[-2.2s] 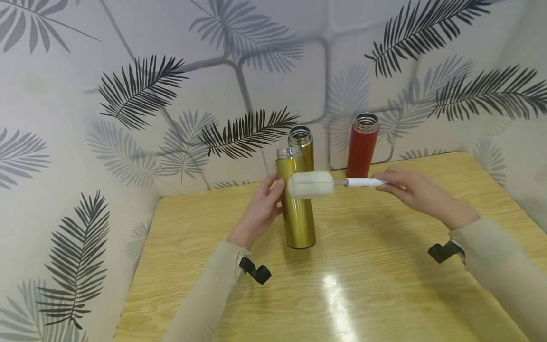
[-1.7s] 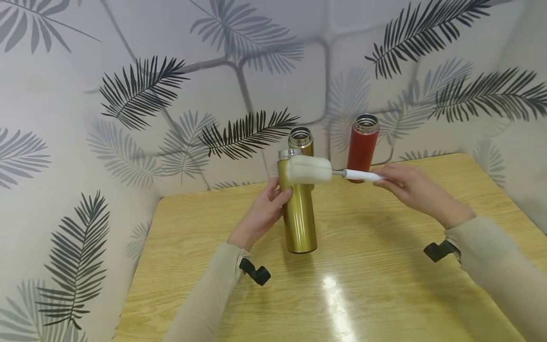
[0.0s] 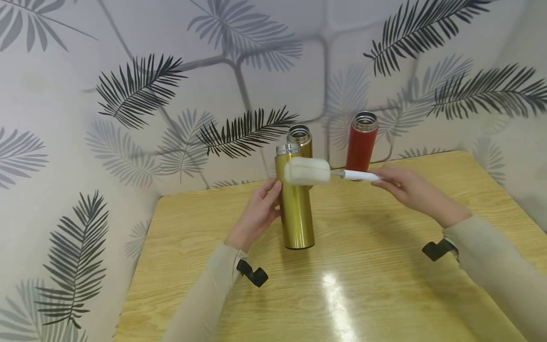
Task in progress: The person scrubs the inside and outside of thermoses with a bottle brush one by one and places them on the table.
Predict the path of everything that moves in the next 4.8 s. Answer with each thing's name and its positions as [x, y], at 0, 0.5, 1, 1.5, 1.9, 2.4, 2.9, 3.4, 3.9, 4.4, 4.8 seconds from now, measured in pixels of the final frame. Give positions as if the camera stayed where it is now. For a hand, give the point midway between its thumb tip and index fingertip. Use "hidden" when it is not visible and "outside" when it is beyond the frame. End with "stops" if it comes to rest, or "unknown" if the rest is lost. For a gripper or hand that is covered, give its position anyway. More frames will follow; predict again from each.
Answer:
gold thermos: [294, 197] [294, 197] [288, 187] [284, 183] [291, 192] [295, 195] [286, 184] [284, 181] [291, 190] [293, 194] [289, 191]
white bottle brush with sponge head: [345, 175] [345, 174] [341, 198] [341, 205] [345, 179] [347, 168] [342, 197] [341, 200] [345, 179] [347, 168] [342, 192]
left hand: [286, 179] [287, 179] [281, 174] [277, 172] [286, 178] [291, 181] [281, 175] [279, 173] [285, 180] [288, 180] [284, 177]
right hand: [364, 181] [363, 183] [360, 200] [361, 201] [365, 184] [367, 178] [362, 198] [362, 199] [365, 184] [366, 178] [362, 194]

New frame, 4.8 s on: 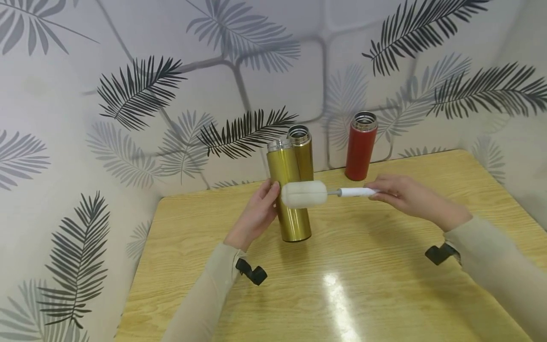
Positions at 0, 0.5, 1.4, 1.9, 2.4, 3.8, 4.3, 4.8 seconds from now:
gold thermos: [289, 191] [281, 183] [295, 198] [292, 194] [286, 185] [279, 177] [283, 177] [285, 180]
white bottle brush with sponge head: [342, 192] [343, 208] [347, 167] [344, 185] [346, 204] stops
left hand: [283, 177] [279, 174] [292, 185] [287, 181] [280, 177] [280, 175] [285, 177] [287, 179]
right hand: [362, 194] [362, 203] [368, 176] [364, 189] [364, 204] stops

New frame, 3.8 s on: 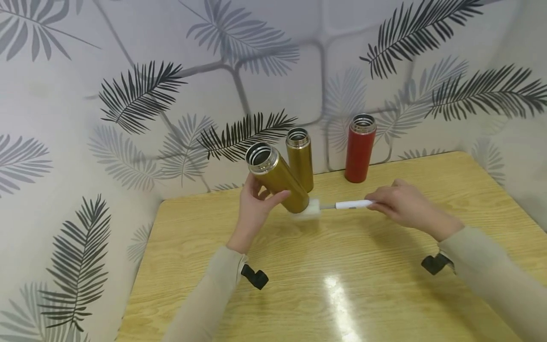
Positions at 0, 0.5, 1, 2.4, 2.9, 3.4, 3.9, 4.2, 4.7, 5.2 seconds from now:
gold thermos: [279, 179] [282, 180] [284, 182] [194, 184] [176, 190] stops
white bottle brush with sponge head: [339, 205] [340, 205] [342, 203] [354, 205] [354, 209] [353, 209] [356, 212] [356, 211] [364, 212] [375, 201]
left hand: [280, 177] [284, 179] [286, 181] [205, 183] [187, 188] [184, 189] [183, 187] [175, 189] [193, 193] [241, 182]
right hand: [362, 202] [362, 203] [362, 202] [380, 194] [381, 195] [381, 194] [382, 195] [384, 192] [385, 182] [387, 169]

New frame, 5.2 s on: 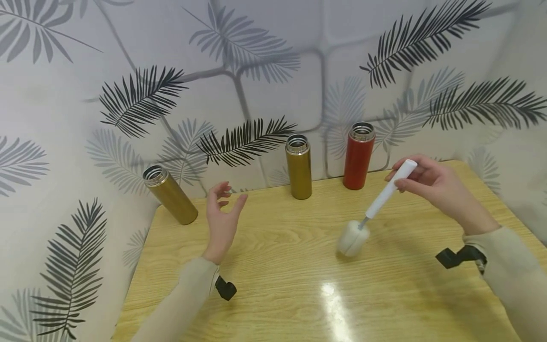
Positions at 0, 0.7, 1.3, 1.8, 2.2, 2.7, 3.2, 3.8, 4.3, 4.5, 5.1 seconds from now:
gold thermos: [299, 167] [299, 167] [299, 167] [299, 168] [299, 168] [298, 176] [300, 197] [305, 213] stops
white bottle brush with sponge head: [374, 208] [388, 202] [383, 202] [379, 202] [380, 201] [380, 201] [378, 202] [376, 202] [380, 182] [384, 163] [378, 144]
left hand: [241, 187] [281, 172] [291, 161] [297, 157] [300, 158] [297, 165] [300, 186] [305, 201] stops
right hand: [387, 176] [394, 171] [393, 172] [391, 173] [392, 173] [392, 173] [391, 172] [389, 172] [403, 154] [416, 140] [420, 118]

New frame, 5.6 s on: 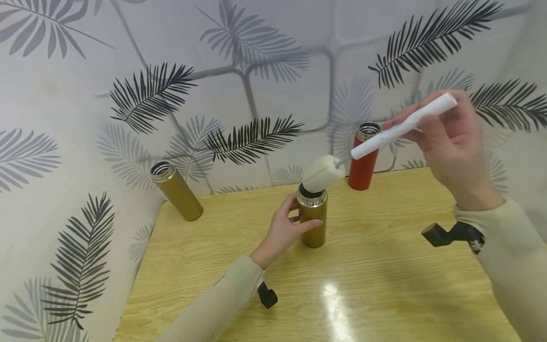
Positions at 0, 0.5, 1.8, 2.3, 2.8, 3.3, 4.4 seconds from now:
gold thermos: [313, 215] [313, 215] [313, 215] [305, 211] [308, 200] [302, 204] [307, 206]
white bottle brush with sponge head: [371, 145] [360, 152] [333, 164] [337, 168] [324, 181] [329, 184] [323, 196]
left hand: [312, 204] [312, 204] [314, 204] [312, 202] [316, 193] [309, 198] [312, 200]
right hand: [407, 117] [387, 123] [341, 140] [349, 147] [333, 169] [355, 166] [337, 182]

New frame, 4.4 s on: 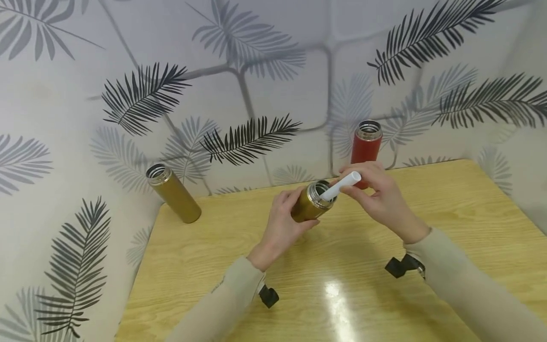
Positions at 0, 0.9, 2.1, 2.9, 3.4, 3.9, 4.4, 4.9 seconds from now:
gold thermos: [306, 207] [302, 205] [299, 204] [302, 205] [293, 205] [296, 205] [300, 205] [297, 200]
white bottle brush with sponge head: [322, 198] [333, 185] [332, 183] [362, 169] [410, 144] [389, 149] [371, 153] [376, 158]
left hand: [311, 201] [306, 202] [303, 200] [306, 202] [297, 200] [301, 202] [304, 203] [301, 197]
right hand: [336, 183] [364, 157] [364, 159] [395, 143] [448, 123] unknown

